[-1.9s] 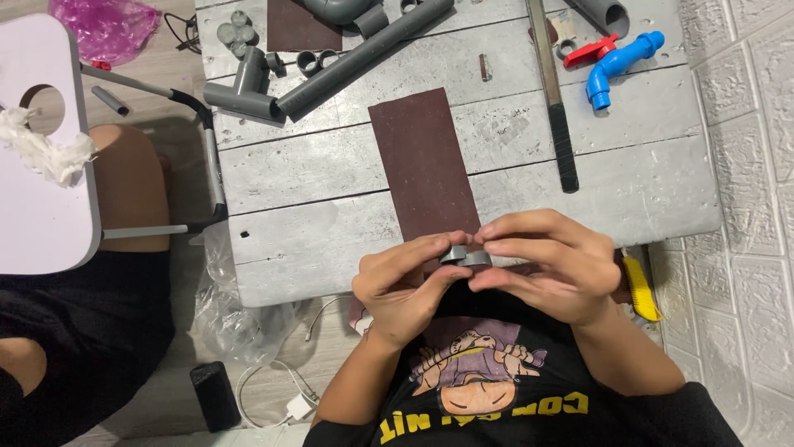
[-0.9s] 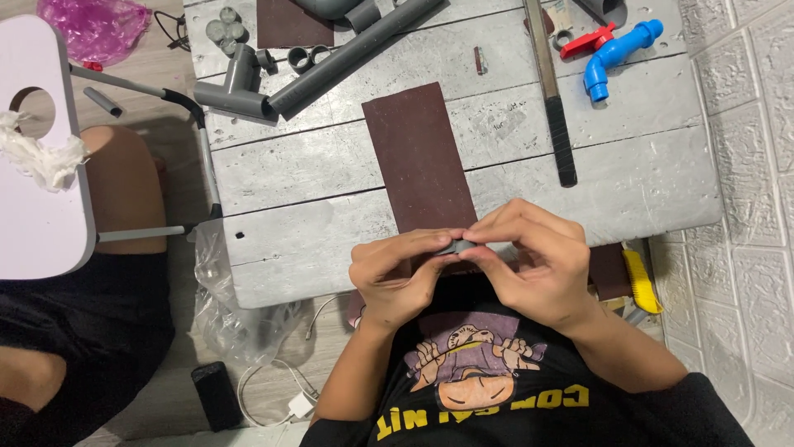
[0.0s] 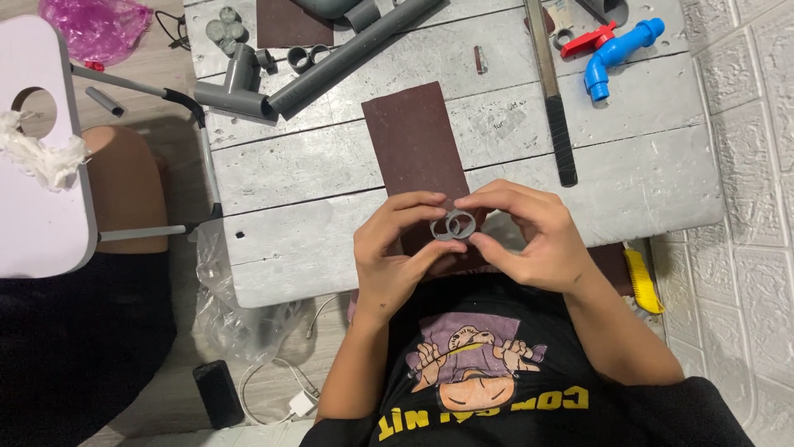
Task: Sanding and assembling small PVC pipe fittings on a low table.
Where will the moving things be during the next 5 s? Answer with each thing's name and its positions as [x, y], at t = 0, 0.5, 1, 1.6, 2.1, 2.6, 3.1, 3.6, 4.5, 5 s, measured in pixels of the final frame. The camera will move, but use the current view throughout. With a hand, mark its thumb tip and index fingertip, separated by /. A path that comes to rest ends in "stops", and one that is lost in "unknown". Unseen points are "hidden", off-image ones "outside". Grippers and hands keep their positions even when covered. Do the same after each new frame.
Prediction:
small gray PVC ring: [444, 228] [453, 209] [456, 228] [452, 229] [447, 227] [425, 241] [324, 140] [317, 127] stops
small gray PVC ring: [460, 225] [472, 211] [474, 223] [473, 227] [464, 226] [478, 201] [449, 198] [471, 202] [447, 176] [468, 182]
brown sandpaper sheet: [419, 170] [419, 170] [419, 170] [419, 170] [419, 170] [419, 170] [419, 170] [433, 180] [459, 188] [459, 186]
left hand: [464, 240]/[441, 212] [411, 212]/[397, 194] [450, 231]/[454, 212] [438, 223]/[448, 218] [447, 225]/[448, 217] [414, 221]/[432, 222] [359, 173]/[336, 124] [429, 202]/[423, 167] [442, 237]/[421, 158] [445, 235]/[418, 156]
right hand: [468, 232]/[459, 205] [472, 223]/[474, 195] [476, 236]/[474, 209] [475, 234]/[474, 225] [464, 226]/[464, 215] [481, 197]/[474, 188] [448, 207]/[450, 203] [460, 211]/[456, 194] [454, 196]/[451, 184] [464, 196]/[459, 180]

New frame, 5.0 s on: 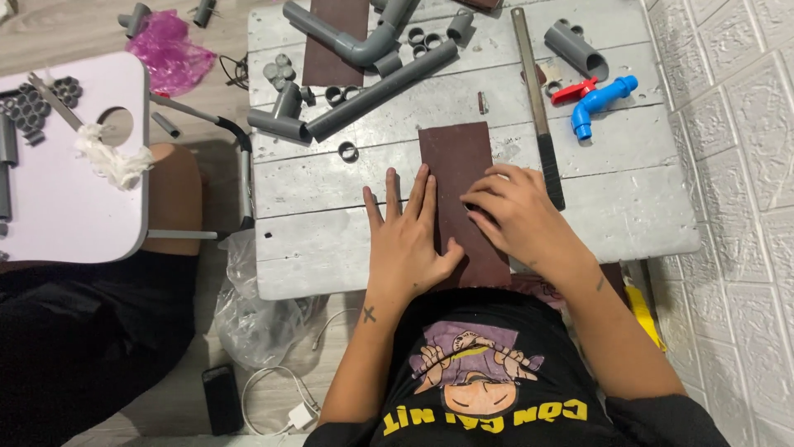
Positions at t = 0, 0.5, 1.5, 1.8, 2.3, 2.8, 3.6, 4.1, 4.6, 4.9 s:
small gray PVC ring: [473, 204] [465, 194] [465, 181] [466, 203] [466, 232] [458, 162] [456, 230] [445, 163] [452, 164] [459, 204]
right hand: [469, 215]/[465, 202] [462, 202]/[458, 189] [465, 189]/[458, 177] [461, 210]/[458, 192] [467, 241]/[458, 223] [456, 175]/[442, 168] [458, 237]/[448, 219] [447, 172]/[434, 166] [453, 174]/[440, 166] [458, 209]/[445, 196]

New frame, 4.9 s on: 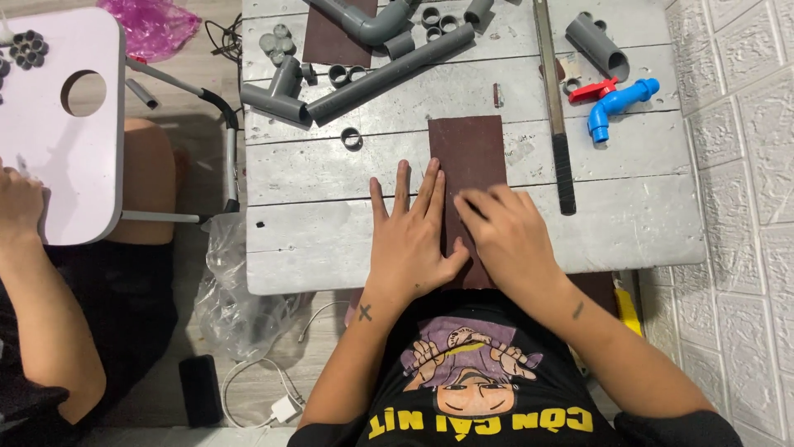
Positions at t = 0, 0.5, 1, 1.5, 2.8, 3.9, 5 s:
small gray PVC ring: [470, 206] [489, 215] [473, 232] hidden [501, 226] [493, 228] [509, 223]
brown sandpaper sheet: [474, 201] [481, 216] [481, 216] [473, 207] [479, 203] stops
left hand: [456, 247]/[439, 173] [455, 344]/[482, 226] [496, 180]/[471, 143] [455, 188]/[444, 128] [460, 243]/[440, 176] [463, 239]/[439, 172] [457, 223]/[428, 163]
right hand: [469, 212]/[455, 197] [513, 237]/[493, 208] [645, 200]/[537, 178] [489, 254]/[474, 202] [491, 239]/[480, 221] [494, 234]/[484, 211] [513, 236]/[507, 212]

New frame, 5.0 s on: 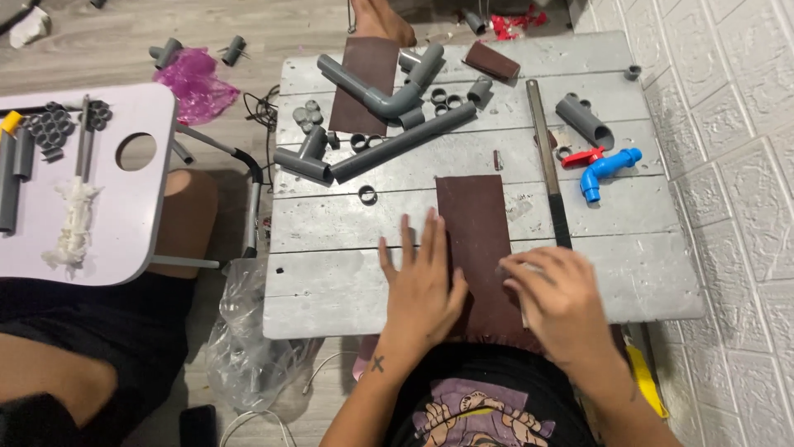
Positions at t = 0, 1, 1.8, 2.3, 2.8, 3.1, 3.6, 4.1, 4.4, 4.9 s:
small gray PVC ring: [507, 271] [527, 279] [480, 222] [488, 207] [494, 234] [497, 232] [491, 190] [490, 194] [497, 253] [502, 295]
left hand: [461, 273]/[435, 220] [413, 261]/[394, 219] [463, 284]/[455, 236] [465, 283]/[456, 236] [465, 282]/[456, 235] [466, 281]/[456, 235] [465, 280]/[455, 235] [465, 282]/[456, 236] [464, 281]/[453, 234] [453, 297]/[438, 231]
right hand: [512, 286]/[505, 263] [525, 297]/[524, 272] [475, 231]/[469, 222] [485, 219]/[475, 212] [497, 249]/[479, 235] [498, 245]/[482, 233] [488, 200]/[479, 194] [486, 207]/[475, 203] [498, 260]/[478, 251] [503, 305]/[490, 290]

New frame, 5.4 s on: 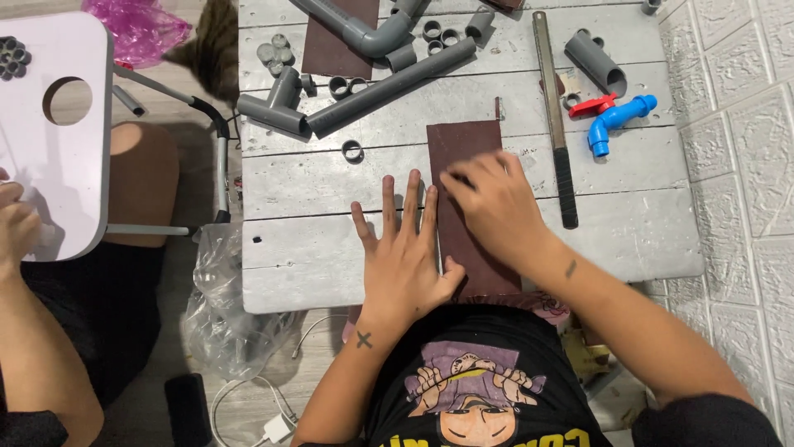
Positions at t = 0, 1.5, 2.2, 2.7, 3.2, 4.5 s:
small gray PVC ring: [458, 180] [454, 211] [453, 207] [449, 187] [432, 126] [433, 117]
brown sandpaper sheet: [474, 209] [463, 192] stops
left hand: [445, 264]/[429, 188] [472, 260]/[479, 243] [475, 259]/[480, 241] [471, 259]/[483, 238] [469, 263]/[481, 234] [469, 260]/[481, 230]
right hand: [455, 185]/[442, 176] [449, 210]/[440, 204] [449, 206]/[440, 201] [442, 189]/[439, 183] [430, 131]/[425, 125] [433, 129]/[431, 125]

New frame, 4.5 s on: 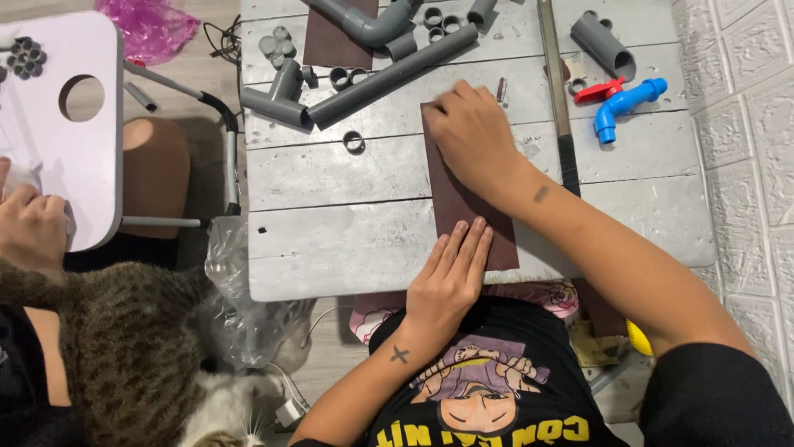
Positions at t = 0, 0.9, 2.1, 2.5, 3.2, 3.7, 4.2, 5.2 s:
small gray PVC ring: [438, 110] [461, 194] [459, 162] [448, 110] [452, 102] [499, 158] [501, 205] [460, 116]
right hand: [437, 122]/[436, 119] [461, 195]/[448, 189] [454, 162]/[445, 160] [447, 116]/[436, 118] [453, 112]/[443, 107] [494, 161]/[479, 159] [500, 202]/[481, 195] [453, 120]/[448, 120]

